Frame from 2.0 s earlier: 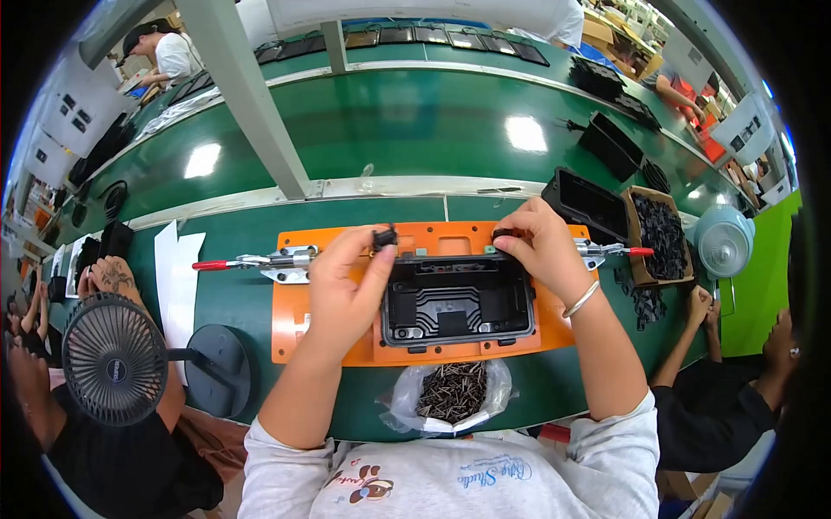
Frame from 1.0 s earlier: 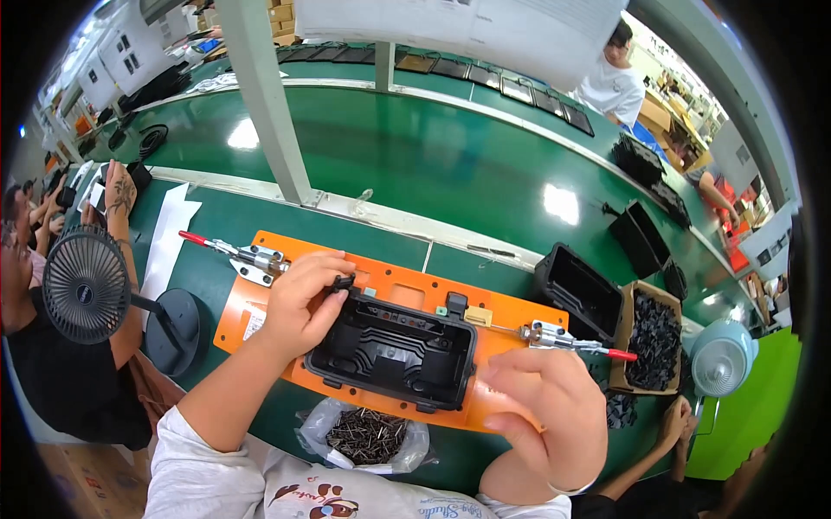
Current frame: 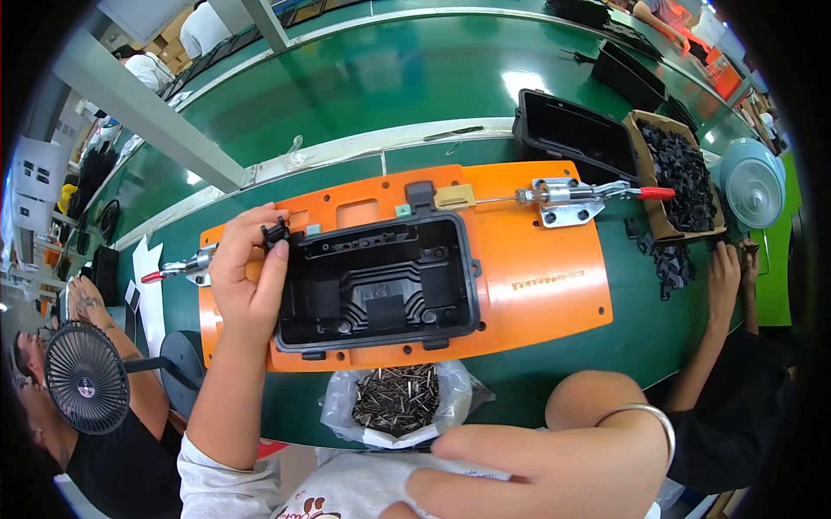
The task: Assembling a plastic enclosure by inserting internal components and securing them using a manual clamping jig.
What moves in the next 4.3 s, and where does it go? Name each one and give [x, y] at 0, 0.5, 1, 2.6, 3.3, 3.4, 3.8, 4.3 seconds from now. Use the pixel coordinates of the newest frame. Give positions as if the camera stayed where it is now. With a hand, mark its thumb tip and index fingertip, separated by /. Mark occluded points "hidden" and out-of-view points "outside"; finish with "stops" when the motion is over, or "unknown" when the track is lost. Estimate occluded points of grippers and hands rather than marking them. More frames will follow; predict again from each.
black plastic enclosure: [374, 285] [374, 285] [374, 285] [394, 287] [398, 290] [399, 290] [390, 282] [385, 286]
small black latch clip: [274, 234] [278, 237] [284, 232] [299, 220] [304, 223] [308, 222] [305, 220] [296, 223]
red-handled toggle clamp lever: [152, 276] [152, 276] [152, 276] [152, 276] [152, 276] [152, 276] [152, 276] [175, 276]
left hand: [277, 245]/[277, 238] [283, 250]/[278, 243] [295, 244]/[292, 229] [390, 377]/[366, 309] [388, 373]/[368, 314] [388, 371]/[367, 311] [374, 367]/[362, 317] [155, 278]/[171, 267]
right hand: outside outside [481, 507]/[462, 484] [329, 216]/[325, 206] [326, 229]/[325, 211] [326, 225]/[328, 209] [321, 220]/[333, 195] [351, 266]/[342, 189]

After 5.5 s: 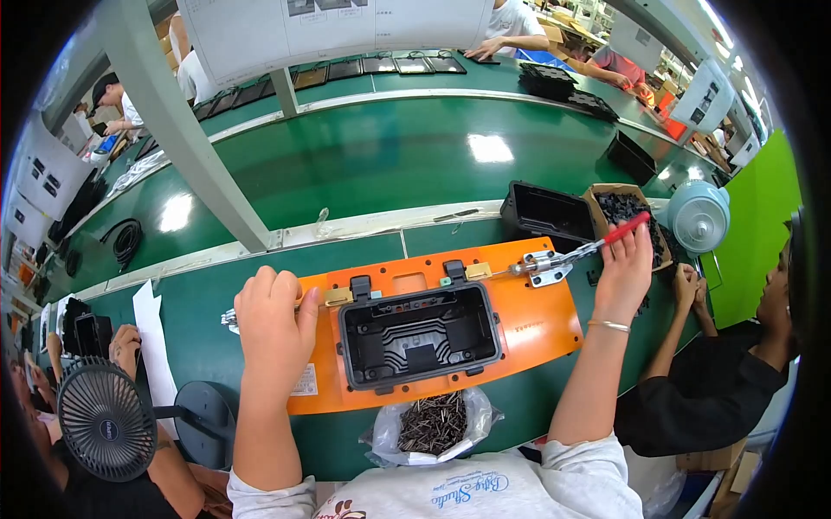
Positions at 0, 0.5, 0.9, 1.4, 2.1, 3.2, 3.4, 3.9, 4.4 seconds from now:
black plastic enclosure: [418, 336] [418, 336] [395, 328] [404, 328] [419, 336] stops
red-handled toggle clamp lever: [260, 306] [261, 302] [261, 302] [261, 302] [261, 302] [148, 310] [158, 315] [182, 327] [182, 327]
red-handled toggle clamp lever: [627, 227] [617, 243] [608, 250] [603, 234] [521, 251] [621, 250] [613, 251] stops
left hand: [313, 295]/[296, 302] [408, 326]/[405, 288] [449, 316]/[451, 287] [455, 314]/[455, 305] [285, 289]/[267, 267] [212, 295]/[172, 266] [204, 286]/[175, 273] [320, 332]/[282, 336] [345, 340]/[330, 288]
right hand: [637, 228]/[628, 223] [636, 228]/[627, 225] [629, 234]/[619, 233] [607, 182]/[597, 219] [489, 254]/[506, 242] [596, 243]/[623, 218] [590, 241]/[614, 216] [502, 315]/[532, 286] [496, 313]/[514, 296]

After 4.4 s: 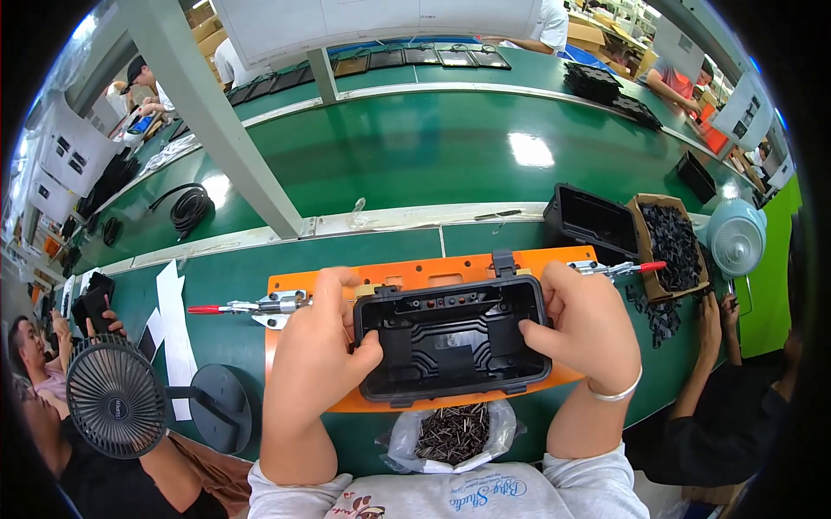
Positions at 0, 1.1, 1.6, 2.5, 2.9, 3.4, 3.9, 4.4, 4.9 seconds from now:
black plastic enclosure: [451, 339] [455, 354] [451, 347] [472, 154] [497, 145] stops
black plastic enclosure: [592, 223] [592, 223] [592, 223] [592, 223] [592, 223] [593, 221] [597, 185] [478, 349] [450, 355]
small black latch clip: [386, 291] [373, 362] [342, 361] hidden hidden hidden hidden hidden hidden
small black latch clip: [504, 263] [538, 285] [550, 316] hidden hidden hidden hidden hidden hidden
left hand: [371, 337]/[360, 282] [351, 408]/[355, 366] [318, 382]/[303, 341] [260, 494]/[360, 420] outside/[415, 435] [409, 509]/[454, 443] [411, 498]/[452, 430] [416, 430]/[411, 325] [411, 396]/[399, 340]
right hand: [531, 321]/[551, 305] [556, 311]/[540, 272] [551, 344]/[558, 299] [518, 163]/[519, 167] [520, 167]/[538, 165] [569, 247]/[577, 215] [566, 199]/[574, 173] [393, 385]/[395, 340] [460, 393]/[478, 364]

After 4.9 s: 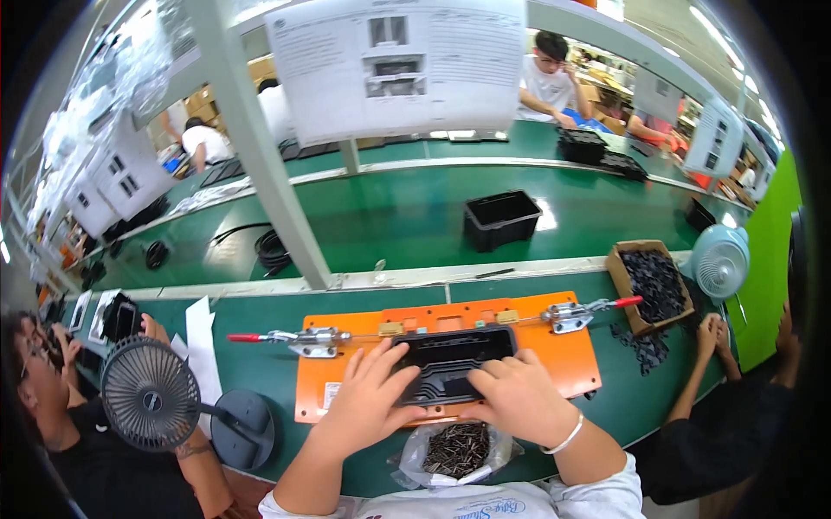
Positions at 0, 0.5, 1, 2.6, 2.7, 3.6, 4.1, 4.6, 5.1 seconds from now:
left hand: [422, 419]/[413, 371] [437, 441]/[412, 412] [438, 445]/[410, 417] stops
right hand: [464, 415]/[479, 390] [471, 434]/[488, 400] [474, 438]/[491, 405] [476, 433]/[484, 402] stops

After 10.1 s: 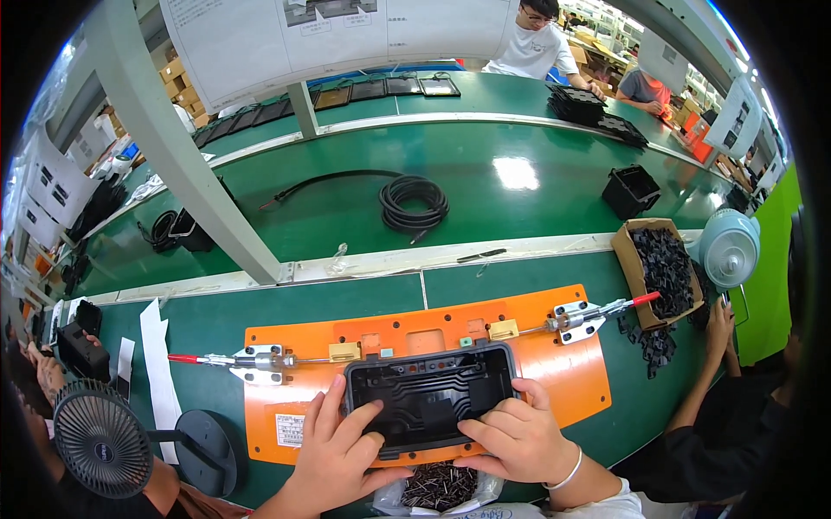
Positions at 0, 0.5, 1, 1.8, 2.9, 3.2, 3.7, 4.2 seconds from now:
left hand: [409, 475]/[370, 447] [409, 478]/[369, 448] [404, 479]/[364, 446] [374, 463]/[354, 452] [362, 459]/[347, 453] [362, 459]/[347, 453] [373, 466]/[349, 455] [376, 465]/[351, 455]
right hand: [457, 463]/[466, 429] [457, 462]/[466, 430] [454, 461]/[460, 432] [459, 455]/[461, 441] [471, 463]/[454, 451] [460, 469]/[453, 448] [470, 460]/[460, 441] [472, 458]/[462, 440]

